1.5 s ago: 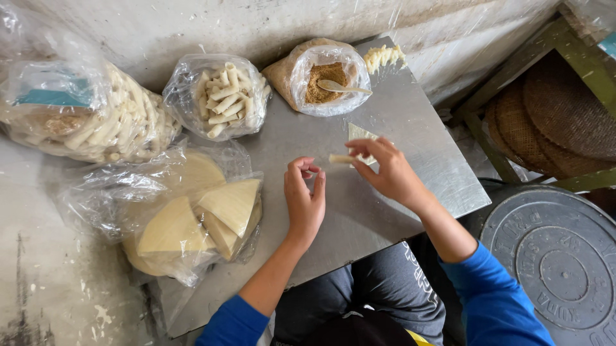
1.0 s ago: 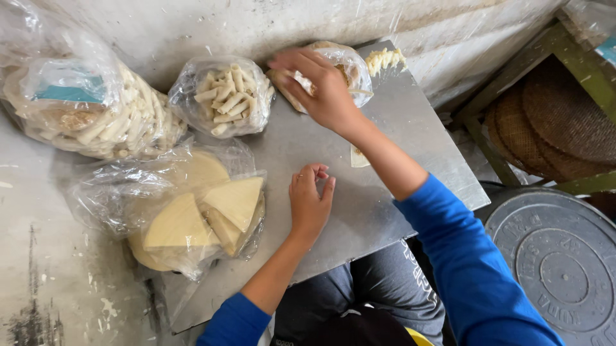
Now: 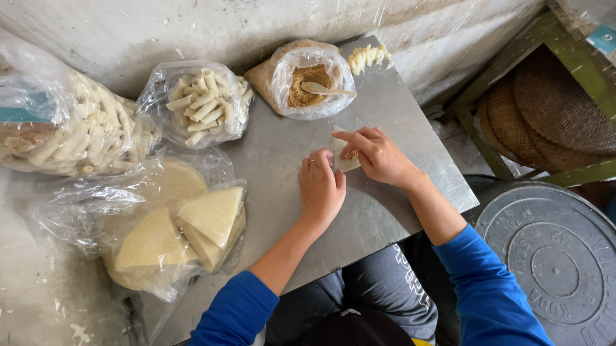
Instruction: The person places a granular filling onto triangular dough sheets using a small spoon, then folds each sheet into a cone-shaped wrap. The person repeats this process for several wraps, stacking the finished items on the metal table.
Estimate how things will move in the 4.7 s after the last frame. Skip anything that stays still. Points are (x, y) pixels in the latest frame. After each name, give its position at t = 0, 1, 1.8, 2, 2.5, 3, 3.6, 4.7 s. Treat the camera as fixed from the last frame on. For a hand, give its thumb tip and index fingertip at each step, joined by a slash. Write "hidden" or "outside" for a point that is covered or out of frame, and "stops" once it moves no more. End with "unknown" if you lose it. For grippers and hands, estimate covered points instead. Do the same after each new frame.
dough sheet with filling: (346, 151) (350, 151) (350, 150) (349, 150) (345, 149) (341, 143) (343, 143) (330, 140)
left hand: (337, 171)/(330, 156) (340, 170)/(335, 166) (342, 170)/(337, 155) (345, 173)/(339, 156) (346, 170)/(346, 166) (341, 155)/(334, 147) (344, 157)/(339, 159) (330, 148)/(317, 134)
right hand: (360, 151)/(335, 131) (376, 145)/(351, 119) (381, 153)/(381, 134) (369, 152)/(376, 143) (364, 159)/(362, 144) (351, 149)/(350, 135) (359, 147)/(361, 144) (366, 150)/(344, 134)

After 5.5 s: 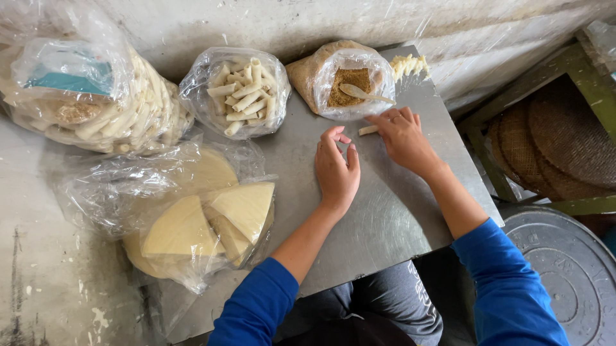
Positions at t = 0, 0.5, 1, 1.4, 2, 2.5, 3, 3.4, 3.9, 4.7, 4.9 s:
dough sheet with filling: (369, 130) (301, 76) hidden hidden hidden hidden hidden hidden hidden hidden hidden
clear plastic bag of triangular dough sheets: (206, 224) (206, 224) (206, 224) (225, 248) (260, 268) (265, 263) (249, 210) (264, 205) (274, 200) (265, 202) (266, 202)
left hand: (352, 146)/(341, 128) (368, 153)/(366, 142) (384, 206)/(383, 180) (297, 276)/(294, 272) (220, 313)/(220, 284) (277, 311)/(258, 297) (322, 296)/(330, 294) (290, 261)/(266, 237) (252, 260)/(239, 252) (244, 264)/(210, 250) (243, 263)/(210, 250)
right hand: (386, 135)/(369, 116) (294, 82)/(295, 72) (251, 187)/(246, 173) (263, 247)/(269, 220) (294, 281)/(299, 227) (280, 237)/(232, 183) (291, 182)/(282, 171) (367, 208)/(364, 195) (400, 177)/(392, 175) (269, 215)/(254, 209) (275, 230)/(254, 220)

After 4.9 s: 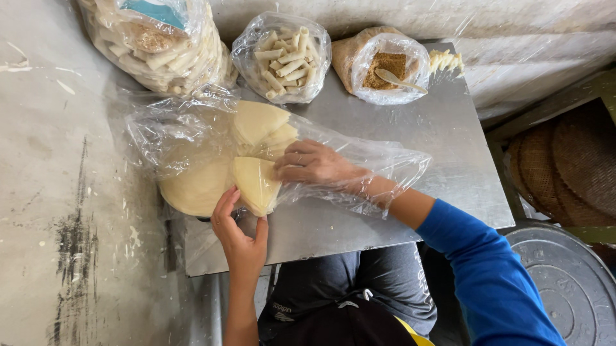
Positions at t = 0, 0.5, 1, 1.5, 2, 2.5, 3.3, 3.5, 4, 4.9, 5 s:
clear plastic bag of triangular dough sheets: (294, 161) (294, 159) (306, 158) (306, 160) (307, 166) (315, 164) (294, 165) (245, 164) (201, 184) (210, 192) (210, 192)
stack of triangular dough sheets: (257, 182) (256, 175) (304, 168) (305, 175) (326, 175) (445, 167) (460, 173) (460, 173) (460, 173) (446, 168) (446, 170)
left hand: (263, 214)/(238, 192) (272, 214)/(238, 191) (274, 214)/(262, 193) (264, 223)/(265, 201) (267, 224)/(283, 203) (294, 230)/(300, 198) (235, 194)/(253, 189) (213, 238)/(230, 230) (235, 233)/(241, 225) (418, 148)/(421, 144) (410, 140)/(411, 137)
right hand: (297, 189)/(280, 175) (290, 175)/(274, 163) (335, 162)/(325, 157) (315, 176)/(306, 153) (333, 182)/(331, 151) (457, 165)/(456, 154) (312, 199)/(289, 185) (266, 192)/(244, 183) (260, 130)/(236, 123) (441, 166)/(464, 150) (443, 168)/(464, 152)

